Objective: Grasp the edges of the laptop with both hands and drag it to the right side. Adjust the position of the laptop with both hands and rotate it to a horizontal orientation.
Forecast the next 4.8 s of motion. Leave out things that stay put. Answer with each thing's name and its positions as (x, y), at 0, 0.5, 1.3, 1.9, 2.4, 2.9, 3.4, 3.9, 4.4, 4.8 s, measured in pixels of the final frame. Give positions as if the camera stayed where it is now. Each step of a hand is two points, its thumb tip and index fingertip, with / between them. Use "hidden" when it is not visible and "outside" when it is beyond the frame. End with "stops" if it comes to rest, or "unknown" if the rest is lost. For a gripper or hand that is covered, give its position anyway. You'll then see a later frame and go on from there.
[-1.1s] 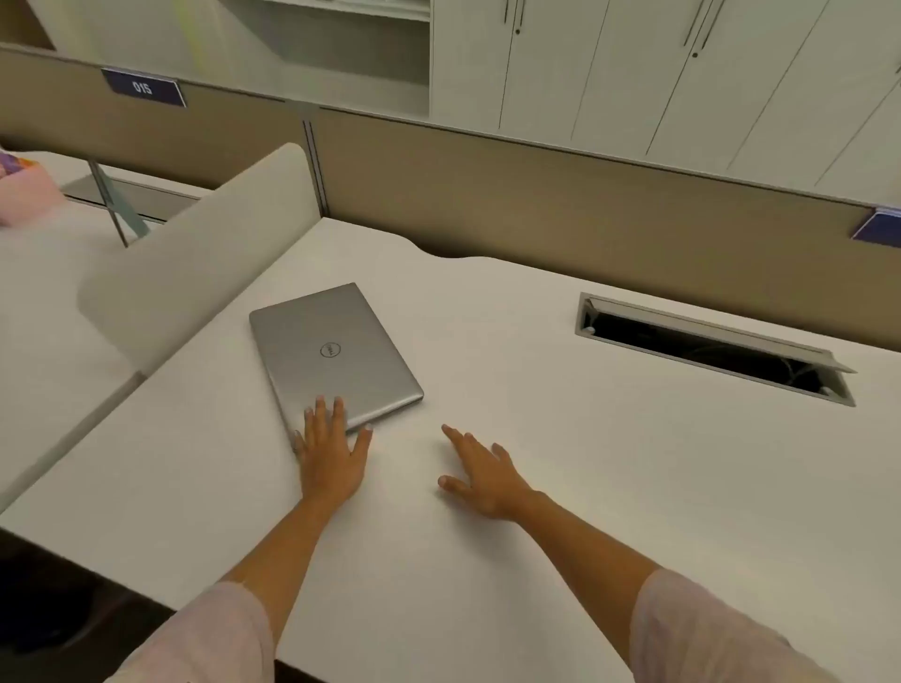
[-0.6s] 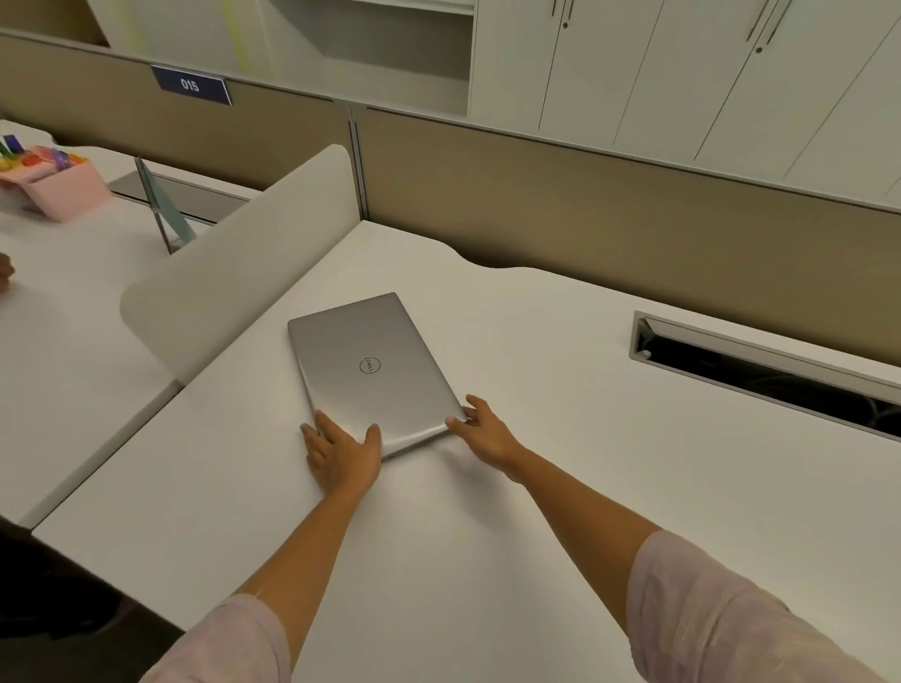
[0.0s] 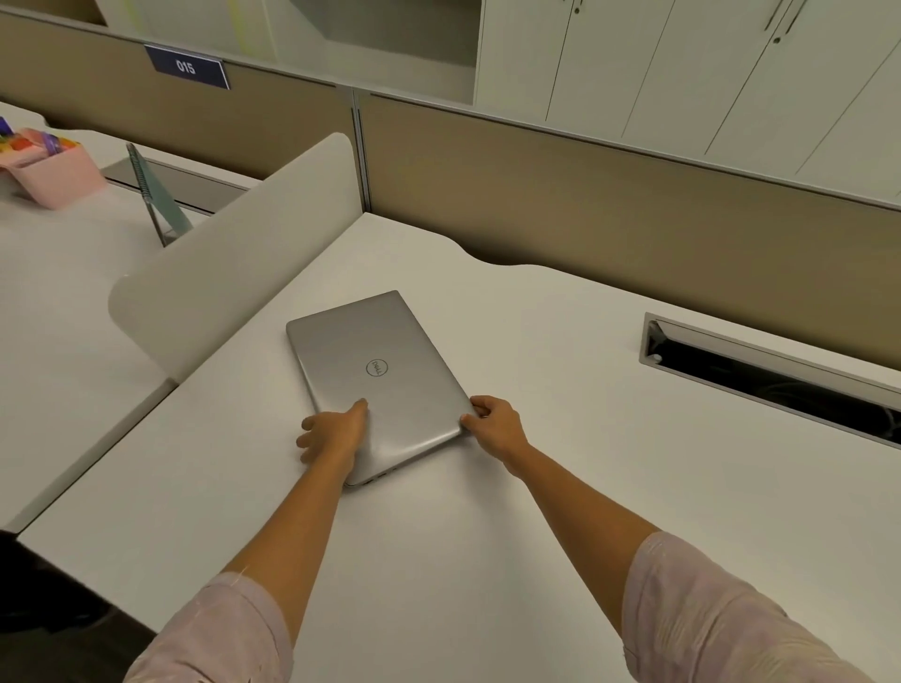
silver Dell laptop: (380, 376) (404, 400) (538, 483) (648, 545) (658, 555) (660, 546) (644, 529) (611, 495) stops
left hand: (365, 403)/(321, 429) (386, 424)/(342, 450) (529, 513)/(483, 534) (617, 568)/(562, 576) (618, 571)/(551, 568) outside/(639, 565) outside/(636, 560) (557, 610)/(582, 505) (527, 534)/(461, 519) (543, 526)/(489, 535)
right hand: (465, 420)/(462, 410) (479, 420)/(493, 424) (638, 505)/(643, 529) (757, 601)/(758, 630) (760, 613)/(754, 631) (713, 515)/(708, 498) (645, 475)/(667, 440) (636, 466)/(676, 434) (647, 419)/(673, 403) (657, 415)/(668, 405)

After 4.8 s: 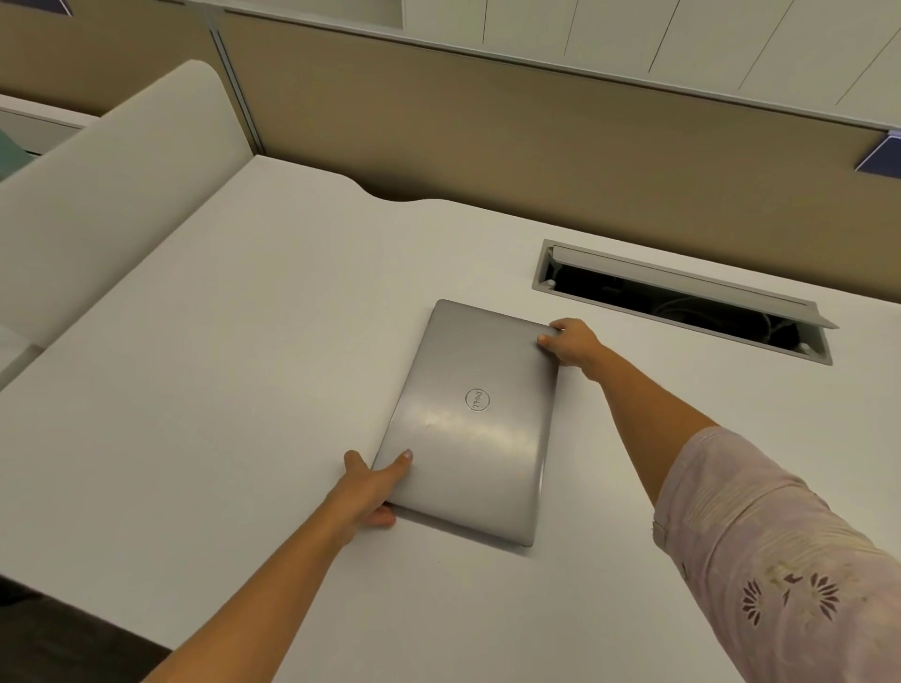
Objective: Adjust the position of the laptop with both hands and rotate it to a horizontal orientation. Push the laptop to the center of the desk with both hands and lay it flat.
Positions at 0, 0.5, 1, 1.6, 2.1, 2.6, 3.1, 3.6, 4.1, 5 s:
silver Dell laptop: (476, 410) (511, 429) (561, 446) (572, 454) (573, 456) (561, 456) (559, 458) (558, 456) stops
left hand: (409, 447)/(368, 463) (436, 432)/(383, 436) (488, 405)/(433, 393) (519, 468)/(464, 408) (540, 558)/(493, 443) (490, 537)/(485, 417) (480, 518)/(476, 415) (482, 513)/(473, 424) (486, 505)/(475, 417) (475, 503)/(458, 432)
right hand: (538, 336)/(554, 326) (600, 382)/(615, 377) (674, 454)/(692, 458) (675, 471)/(703, 459) (637, 484)/(676, 451) (614, 505)/(665, 488) (609, 527)/(648, 496) (595, 541)/(615, 493) (595, 532)/(617, 484) (608, 535)/(622, 492)

